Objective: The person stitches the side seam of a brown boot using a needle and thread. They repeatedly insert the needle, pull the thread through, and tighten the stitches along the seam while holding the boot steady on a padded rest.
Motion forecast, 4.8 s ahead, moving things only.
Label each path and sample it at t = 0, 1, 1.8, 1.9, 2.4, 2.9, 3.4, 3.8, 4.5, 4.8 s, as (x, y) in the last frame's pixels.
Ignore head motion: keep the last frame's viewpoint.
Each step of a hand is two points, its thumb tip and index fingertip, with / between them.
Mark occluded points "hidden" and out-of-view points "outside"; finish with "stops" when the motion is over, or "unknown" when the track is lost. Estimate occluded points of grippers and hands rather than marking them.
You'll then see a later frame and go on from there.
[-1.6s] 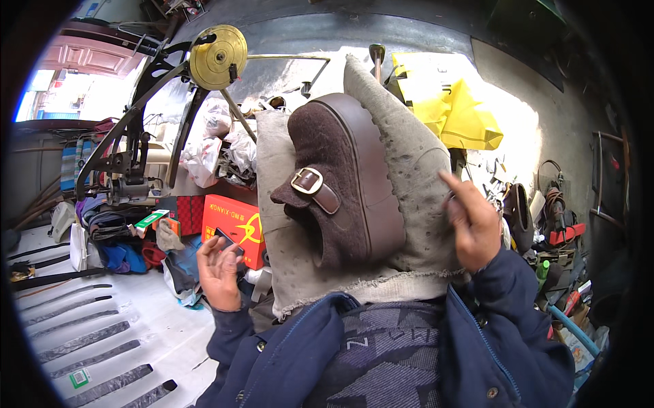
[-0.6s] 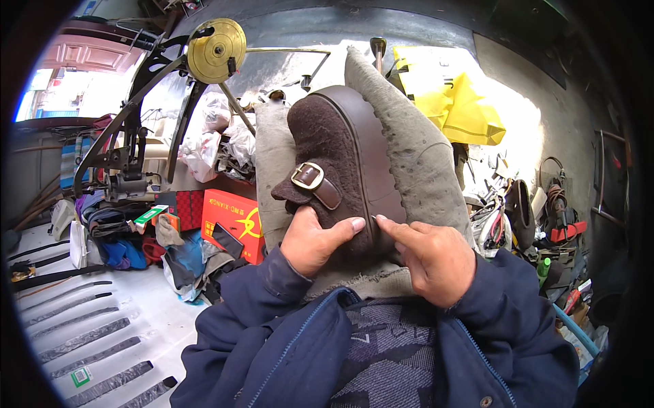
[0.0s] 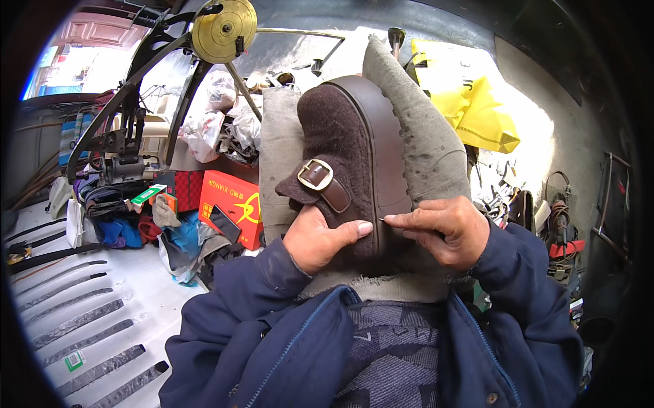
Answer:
brown boot with buckle: (350, 166) (345, 169) (349, 161) (354, 159) (369, 150) (370, 139) (383, 134) (375, 138) (363, 154) (352, 159)
stitching awl needle: (386, 219) (385, 217) (393, 197) (395, 197) (407, 194) (414, 188) (422, 188) (445, 184) (480, 203) (445, 216)
left hand: (370, 229)/(371, 193) (364, 229)/(366, 198) (312, 219)/(307, 203) (328, 220)/(323, 195) (260, 226)/(269, 232) (357, 191)/(365, 191) (375, 199)/(389, 172) (370, 202)/(387, 183) (388, 236)/(362, 194) (382, 228)/(369, 187)
right hand: (414, 235)/(395, 223) (392, 225)/(391, 215) (401, 202)/(397, 196) (403, 204)/(400, 195) (413, 201)/(409, 191) (417, 196)/(416, 184) (408, 208)/(427, 183) (429, 202)/(468, 191) (463, 212)/(461, 232) (447, 221)/(447, 244)

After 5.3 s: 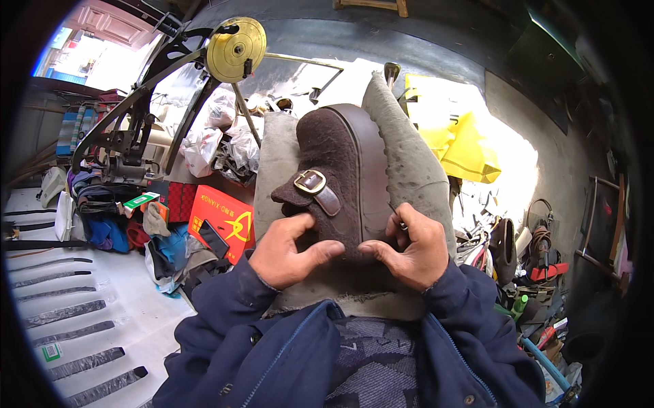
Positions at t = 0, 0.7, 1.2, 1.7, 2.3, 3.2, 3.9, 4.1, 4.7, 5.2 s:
stitching awl needle: (401, 222) (400, 221) (385, 234) (426, 209) (403, 222) (401, 228) (474, 198) (380, 244) (372, 247) (373, 242)
thin dark thread: (376, 231) (374, 227) (360, 226) (371, 217) (380, 211) (420, 199) (421, 217) (403, 183) stops
left hand: (337, 250)/(325, 239) (291, 235)/(284, 243) (347, 225)/(344, 224) (345, 226)/(341, 223) (260, 236)/(255, 232) (221, 227)/(237, 249) (271, 263)/(250, 225) (330, 259)/(330, 217) (347, 248)/(351, 231) (346, 247)/(338, 248)
right hand: (368, 247)/(398, 236) (372, 247)/(393, 227) (404, 246)/(401, 236) (409, 220)/(413, 190) (387, 220)/(387, 241) (382, 226)/(387, 243) (480, 219)/(476, 196) (403, 276)/(386, 247) (397, 276)/(377, 248) (405, 257)/(378, 241)

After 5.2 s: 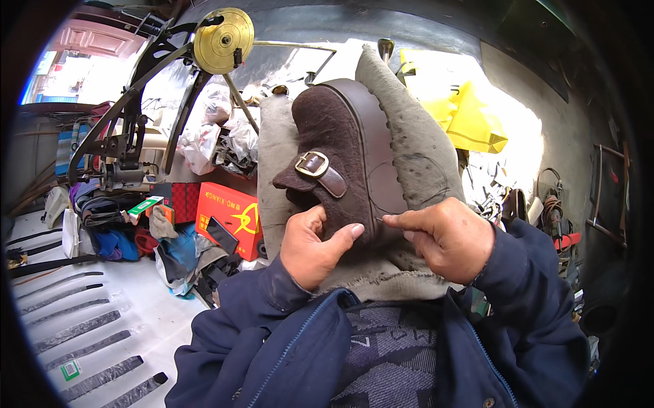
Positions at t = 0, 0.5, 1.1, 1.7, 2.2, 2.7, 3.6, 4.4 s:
brown boot with buckle: (343, 163) (343, 164) (335, 165) (326, 166) (325, 164) (336, 156) (346, 155) (348, 153)
stitching awl needle: (385, 219) (383, 219) (385, 219) (372, 220) (369, 214) (377, 198) (385, 197) (385, 197)
left hand: (357, 227)/(349, 230) (354, 229)/(357, 215) unknown
right hand: (420, 232)/(391, 218) (416, 236)/(389, 219) (416, 232)/(390, 220) (387, 233)/(378, 224) (378, 227)/(373, 216) (385, 207)/(384, 195) (391, 205)/(392, 194) (391, 205)/(394, 192)

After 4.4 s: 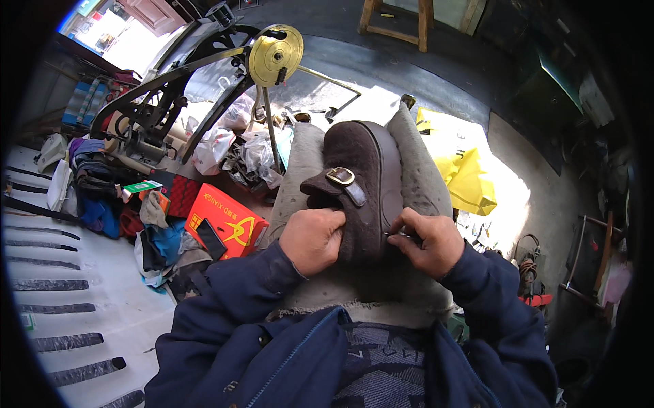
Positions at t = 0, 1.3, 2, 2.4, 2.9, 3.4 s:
stitching awl needle: (390, 235) (448, 243) (428, 267) (428, 244) (402, 230) (404, 233)
thin dark thread: hidden hidden (422, 232) (419, 210) (411, 200) (408, 199)
left hand: (340, 228)/(339, 227) (356, 223)/(364, 209) (381, 260)/(364, 249) (383, 245)/(375, 219) (325, 252)/(302, 245) (214, 160)/(222, 192)
right hand: (394, 242)/(399, 231) (432, 241)/(450, 242) (415, 270)/(421, 277) (435, 247)/(428, 270) (366, 256)/(399, 243) (370, 255)/(402, 236)

